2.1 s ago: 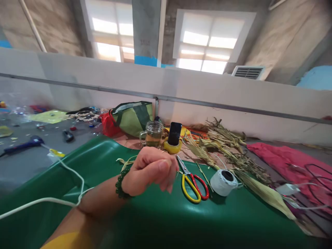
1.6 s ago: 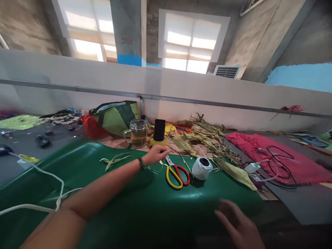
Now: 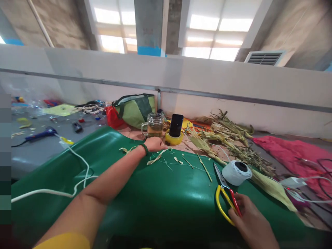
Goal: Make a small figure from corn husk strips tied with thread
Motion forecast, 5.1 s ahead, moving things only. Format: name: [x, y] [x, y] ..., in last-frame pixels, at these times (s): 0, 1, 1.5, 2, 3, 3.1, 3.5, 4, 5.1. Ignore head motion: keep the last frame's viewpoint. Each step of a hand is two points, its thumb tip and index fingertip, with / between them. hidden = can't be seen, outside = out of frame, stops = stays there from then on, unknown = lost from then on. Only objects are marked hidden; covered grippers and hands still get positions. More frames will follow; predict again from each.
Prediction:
red and yellow scissors: [226, 194] [213, 200] [213, 200] [213, 200] [213, 200] [213, 200] [213, 200] [213, 200] hidden
twisted corn husk scraps: [127, 150] [135, 145] [132, 141] [125, 145] [117, 135] [116, 134] [110, 127] [146, 144] [139, 149]
thin green stalk: [204, 167] [195, 157] [175, 158] [158, 156] [161, 157] [148, 164] [177, 165] [209, 165] hidden
greenish corn husk with stem: [201, 145] [201, 145] [201, 145] [201, 145] [201, 145] [201, 145] [201, 145] [201, 145] [197, 139]
loose thread offcuts: [168, 164] [168, 164] [175, 174] hidden hidden hidden hidden hidden hidden
left hand: [166, 148]/[159, 150] [137, 148]/[135, 150] [135, 143]/[138, 141] [132, 141]/[130, 144] unknown
right hand: [231, 205]/[232, 198] [202, 163]/[200, 164] [184, 165]/[183, 166] [165, 170]/[164, 170] [170, 165]/[168, 167] [163, 170]/[161, 171] [124, 218]/[124, 218] [216, 171]/[210, 171] [202, 138]/[202, 142]

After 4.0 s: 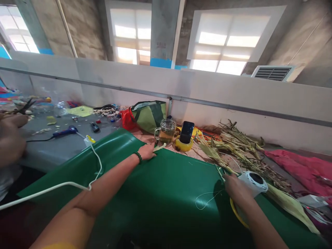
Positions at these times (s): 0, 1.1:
twisted corn husk scraps: [159, 147] [151, 152]
greenish corn husk with stem: [213, 154] [207, 147]
left hand: [154, 154]/[154, 146] [197, 170]/[190, 173]
right hand: [227, 180]/[221, 180] [212, 146]/[212, 150]

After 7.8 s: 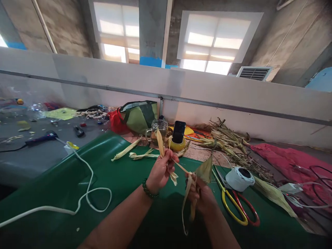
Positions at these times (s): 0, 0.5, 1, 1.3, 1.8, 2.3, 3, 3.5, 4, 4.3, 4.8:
greenish corn husk with stem: [199, 178] [219, 178] [206, 186] [213, 186] [202, 183] [194, 166] [208, 153] stops
pale yellow husk leaves: [162, 149] [149, 148] [164, 160] [147, 151] [151, 145] [169, 143] [165, 136] [146, 125] [168, 137] [152, 130] [166, 139]
narrow pale husk strip: [185, 202] [197, 181] [182, 181] [166, 160] [149, 163] [122, 161] stops
thin husk strip with tufted end: [181, 167] [171, 172] [172, 169] [172, 167] [175, 167] [178, 166] [171, 154] [169, 147] [174, 158] [166, 149] [187, 146]
left hand: [175, 149]/[172, 158] [164, 152]/[160, 158] [179, 162]/[178, 169] [161, 150]/[158, 159] [157, 153]/[156, 151] [179, 148]/[178, 150] [172, 140]/[170, 144] [151, 126]/[152, 129] [173, 144]/[171, 148] [163, 133]/[161, 137] [170, 140]/[173, 148]
right hand: [191, 174]/[184, 178] [213, 170]/[206, 170] [196, 182]/[189, 187] [204, 178]/[198, 181] [193, 184]/[190, 199] [196, 162]/[196, 174] [169, 156]/[175, 162] [182, 157]/[185, 163] [170, 154]/[172, 160] [168, 159]/[172, 162] [177, 148]/[177, 149]

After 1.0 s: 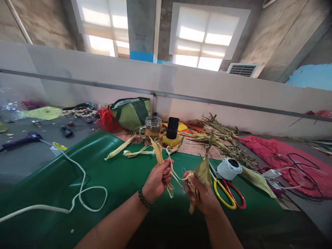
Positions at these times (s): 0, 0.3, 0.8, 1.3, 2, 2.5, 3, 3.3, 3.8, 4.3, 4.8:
greenish corn husk with stem: [199, 177] [205, 177] [195, 175] [188, 160] [200, 147] stops
pale yellow husk leaves: [159, 156] [141, 148] [145, 142] [163, 139] [159, 133] [139, 122] [162, 133] [145, 127] [160, 135] [174, 141] [171, 139]
narrow pale husk strip: [176, 175] [161, 156] [144, 160] [115, 160] stops
thin husk strip with tufted end: [166, 164] [166, 162] [169, 162] [172, 161] [166, 150] [163, 143] [168, 154] [160, 145] [181, 142] [192, 145] [191, 149]
left hand: [173, 157]/[172, 164] [155, 146]/[152, 155] [151, 150]/[150, 148] [173, 144]/[172, 146] [166, 136]/[164, 141] [145, 123]/[145, 126] [167, 140]/[165, 144] [156, 130]/[154, 134] [164, 137]/[167, 144] [173, 150]/[170, 152] [172, 146]/[169, 152]
right hand: [190, 175]/[184, 179] [197, 170]/[192, 173] [186, 176]/[184, 190] [189, 156]/[189, 167] [163, 152]/[169, 157] [176, 152]/[179, 158] [165, 150]/[166, 156] [162, 155]/[166, 158] [171, 143]/[171, 145] [177, 139]/[180, 146] [172, 142]/[170, 148]

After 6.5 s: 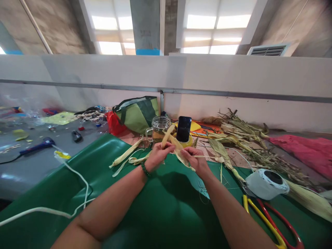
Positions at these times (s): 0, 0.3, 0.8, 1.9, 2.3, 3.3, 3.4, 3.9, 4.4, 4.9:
pale yellow husk leaves: [175, 144] [167, 143] [168, 142] [185, 149] [181, 144] [177, 147] [177, 146] [185, 155] [130, 123] [167, 134]
thin husk strip with tufted end: [209, 157] [205, 159] [201, 161] [217, 158] [211, 156] [198, 155] [200, 156] [207, 146] [214, 138] [217, 137]
left hand: [178, 147]/[173, 150] [169, 137]/[163, 141] [174, 141]/[169, 144] [183, 164]/[178, 164] [180, 155]/[175, 155] [181, 154]/[175, 158] [180, 154]/[176, 158] [180, 156]/[176, 159] [152, 132]/[148, 132] [177, 148]/[168, 149]
right hand: [179, 151]/[180, 156] [177, 156]/[180, 159] [175, 158]/[181, 161] [193, 142]/[192, 145] [182, 151]/[183, 154] [180, 154]/[181, 158] [179, 154]/[182, 158] [179, 154]/[182, 157] [215, 135]/[219, 142] [216, 138]/[219, 136]

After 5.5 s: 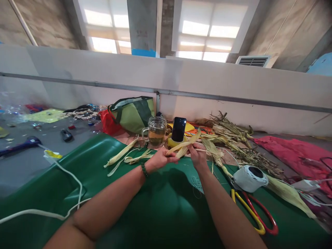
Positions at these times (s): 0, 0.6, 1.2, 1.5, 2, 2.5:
pale yellow husk leaves: [183, 146] [175, 145] [174, 146] [175, 147] [175, 150] [161, 134]
thin husk strip with tufted end: [207, 151] [198, 155] [196, 157] [196, 157] [190, 158] [258, 136]
left hand: [181, 161]/[177, 163] [177, 154]/[174, 155] [176, 153]/[172, 155] [175, 154]/[172, 156] [171, 156]/[170, 158] [163, 148]/[161, 150]
right hand: [187, 141]/[188, 152] [175, 151]/[177, 156] [175, 153]/[174, 155] [175, 153]/[176, 156] [172, 155]/[177, 160] [235, 148]/[232, 150]

